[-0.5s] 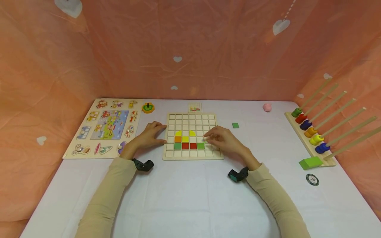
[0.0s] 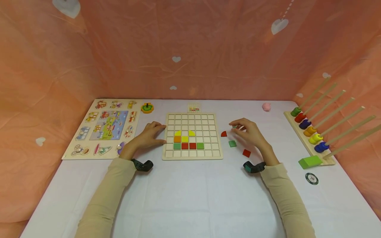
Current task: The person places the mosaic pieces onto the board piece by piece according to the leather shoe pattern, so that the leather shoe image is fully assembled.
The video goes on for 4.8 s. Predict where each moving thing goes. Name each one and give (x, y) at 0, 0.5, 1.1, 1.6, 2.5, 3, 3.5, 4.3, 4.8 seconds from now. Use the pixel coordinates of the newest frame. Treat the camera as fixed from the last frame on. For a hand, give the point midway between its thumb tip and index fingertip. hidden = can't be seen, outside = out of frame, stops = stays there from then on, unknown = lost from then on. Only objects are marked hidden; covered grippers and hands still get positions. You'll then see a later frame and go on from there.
green square mosaic tile: (235, 126) (235, 126) (235, 126) (229, 130) (208, 146) stops
green square mosaic tile: (233, 143) (233, 143) (233, 143) (233, 143) (233, 143) (233, 143) (231, 143) (201, 135) (192, 139)
right hand: (229, 128) (232, 130) (232, 129) (227, 130) (207, 148) (225, 142) (227, 144) (197, 137) (190, 141)

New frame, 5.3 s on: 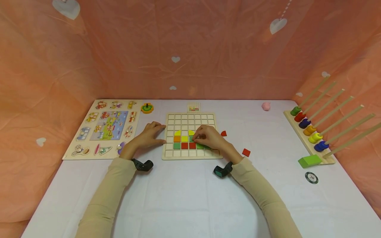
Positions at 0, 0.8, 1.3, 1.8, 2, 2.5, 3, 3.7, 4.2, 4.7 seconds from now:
red square mosaic tile: (246, 153) (246, 153) (246, 153) (245, 150) (238, 145) (211, 137) (200, 139) stops
right hand: (191, 141) (222, 135) (239, 149) (241, 151) (234, 147) (207, 139) (196, 140) (200, 136) (220, 132) unknown

